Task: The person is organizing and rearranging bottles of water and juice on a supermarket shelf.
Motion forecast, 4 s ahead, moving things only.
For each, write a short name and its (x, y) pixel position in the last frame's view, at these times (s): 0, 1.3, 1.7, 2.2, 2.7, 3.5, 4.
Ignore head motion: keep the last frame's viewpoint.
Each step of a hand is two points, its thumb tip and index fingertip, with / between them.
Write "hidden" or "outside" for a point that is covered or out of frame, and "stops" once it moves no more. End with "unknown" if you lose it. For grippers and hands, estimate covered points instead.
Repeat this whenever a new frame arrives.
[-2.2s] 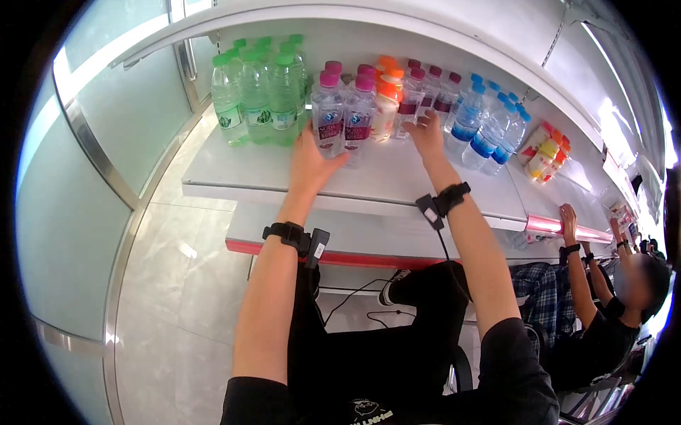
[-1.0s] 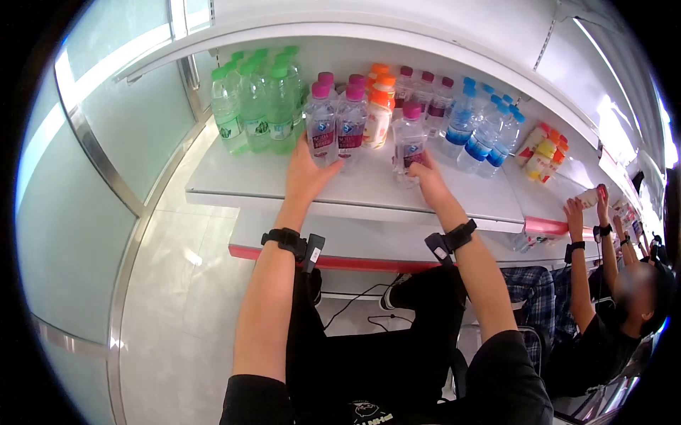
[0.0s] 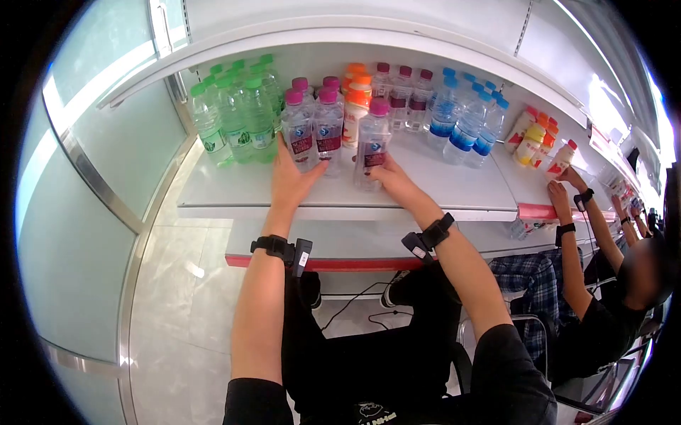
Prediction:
pink-capped clear water bottle: (372, 146) (311, 153) (311, 149) stops
left hand: (326, 161)/(280, 127) (288, 144)/(283, 127) (284, 144)/(286, 126) (274, 141)/(288, 126) (288, 142)/(290, 125) (320, 158)/(283, 126) (308, 156)/(295, 125)
right hand: (365, 168)/(361, 152) (315, 190)/(329, 170) (321, 185)/(333, 179) (309, 178)/(351, 125) (307, 175)/(350, 118) (320, 156)/(349, 122) unknown

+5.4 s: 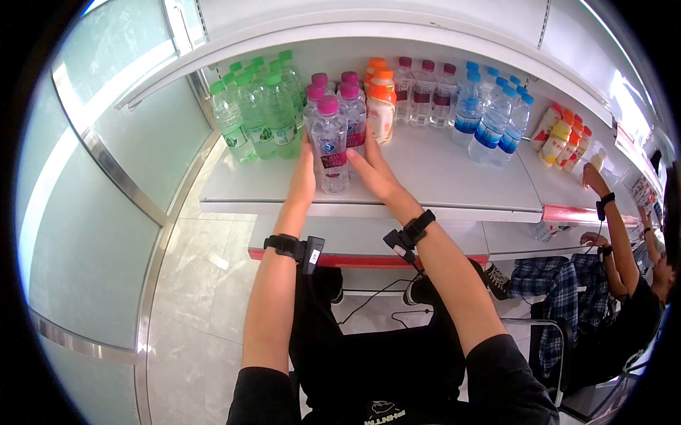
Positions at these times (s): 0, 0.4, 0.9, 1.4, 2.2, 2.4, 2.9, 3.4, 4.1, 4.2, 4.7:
right hand: (346, 147)/(368, 118) (348, 147)/(368, 118) (350, 163)/(367, 118) (349, 169)/(368, 118) stops

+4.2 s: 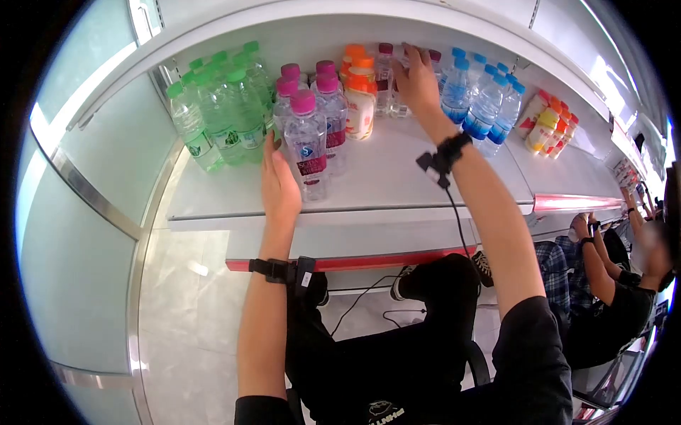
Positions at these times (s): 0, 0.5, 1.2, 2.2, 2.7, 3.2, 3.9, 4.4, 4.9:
pink-capped clear water bottle: (383, 79) (388, 87) (423, 103) (378, 55) stops
pink-capped clear water bottle: (402, 90) (402, 90) (402, 90) (399, 85) (407, 88) (388, 92) stops
pink-capped clear water bottle: (434, 67) (434, 67) (434, 67) (434, 67) (434, 67) (434, 67) (417, 86) (415, 85) (424, 86)
right hand: (395, 61)/(404, 45) (388, 63)/(393, 53) (424, 69)/(424, 56) (395, 41)/(403, 35) (402, 59)/(407, 48) (382, 61)/(382, 49) (417, 57)/(422, 51) (428, 57)/(418, 56) (432, 57)/(424, 57)

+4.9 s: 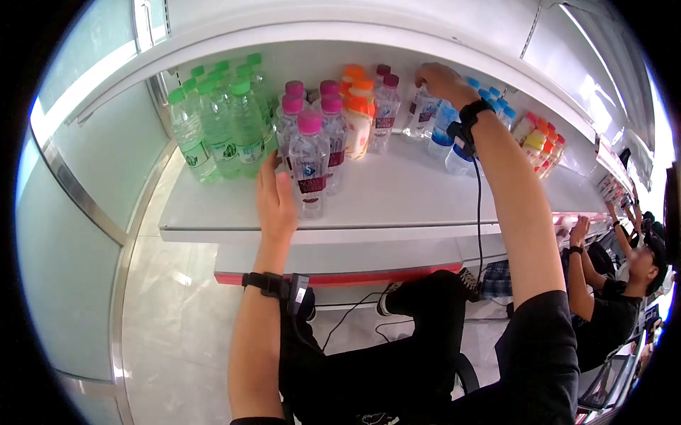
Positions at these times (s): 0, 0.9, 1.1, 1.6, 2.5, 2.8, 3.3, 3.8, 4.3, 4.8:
pink-capped clear water bottle: (380, 76) (380, 76) (380, 76) (380, 76) (380, 76) (380, 76) (379, 105) (419, 133) (440, 135) (452, 125)
pink-capped clear water bottle: (384, 113) (384, 113) (384, 113) (386, 116) (426, 122) (427, 121) (434, 98) stops
pink-capped clear water bottle: (421, 110) (420, 110) (420, 109) (426, 96) stops
right hand: (428, 81)/(420, 80) (428, 80)/(422, 77) (426, 78)/(419, 73) (389, 84)/(392, 72) (430, 88)/(429, 80) (428, 87)/(431, 78) (376, 80)/(379, 64) (416, 96)/(420, 91) (439, 105)/(442, 96) (427, 100)/(435, 87)

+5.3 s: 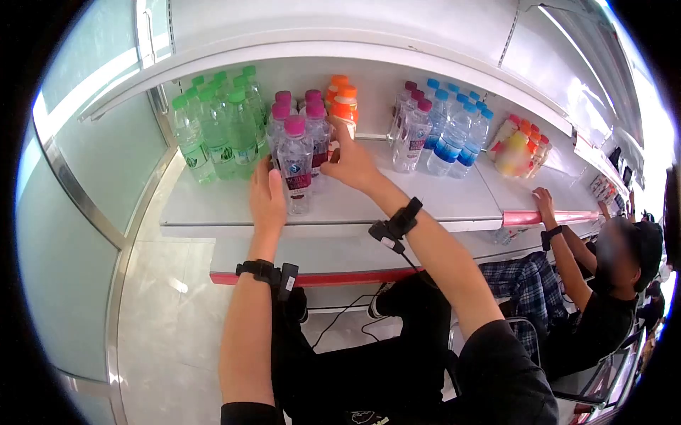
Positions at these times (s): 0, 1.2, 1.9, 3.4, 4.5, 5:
pink-capped clear water bottle: (296, 166) (296, 166) (297, 160) (394, 149) (386, 120) (392, 122)
pink-capped clear water bottle: (317, 143) (410, 159) (420, 92) stops
left hand: (273, 166)/(269, 152) (273, 167)/(270, 153) (311, 188)/(284, 173) (400, 176)/(381, 148) (390, 147)/(375, 119) (333, 158)/(322, 140)
right hand: (315, 165)/(329, 120) (399, 185)/(408, 166) (412, 175)/(416, 171) (408, 175)/(408, 163) (405, 177)/(412, 158) (409, 177)/(414, 159)

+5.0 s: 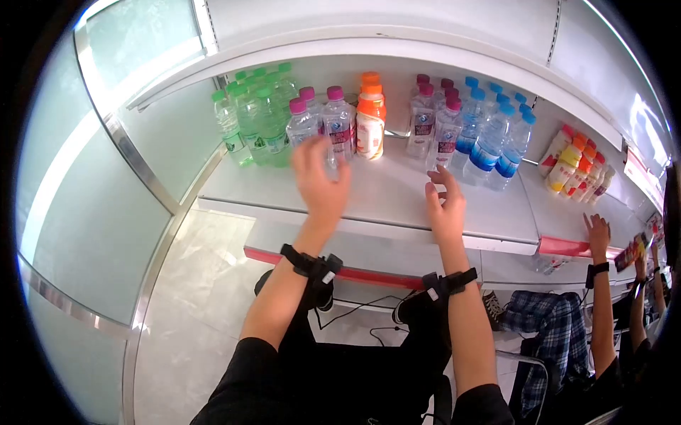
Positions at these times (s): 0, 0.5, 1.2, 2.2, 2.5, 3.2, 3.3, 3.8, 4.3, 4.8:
pink-capped clear water bottle: (302, 127) (344, 141) (399, 119) (397, 107) stops
pink-capped clear water bottle: (312, 107) (312, 107) (312, 107) (312, 107) (312, 107) (336, 139) (374, 138) (399, 118) stops
left hand: (343, 153)/(330, 135) (357, 161)/(332, 150) (403, 143)/(378, 130) (400, 152)/(398, 144) (361, 137)/(354, 120) (356, 160)/(328, 144) (388, 162)/(361, 145) (408, 145)/(382, 126) (377, 150)/(357, 133) (351, 161)/(335, 142)

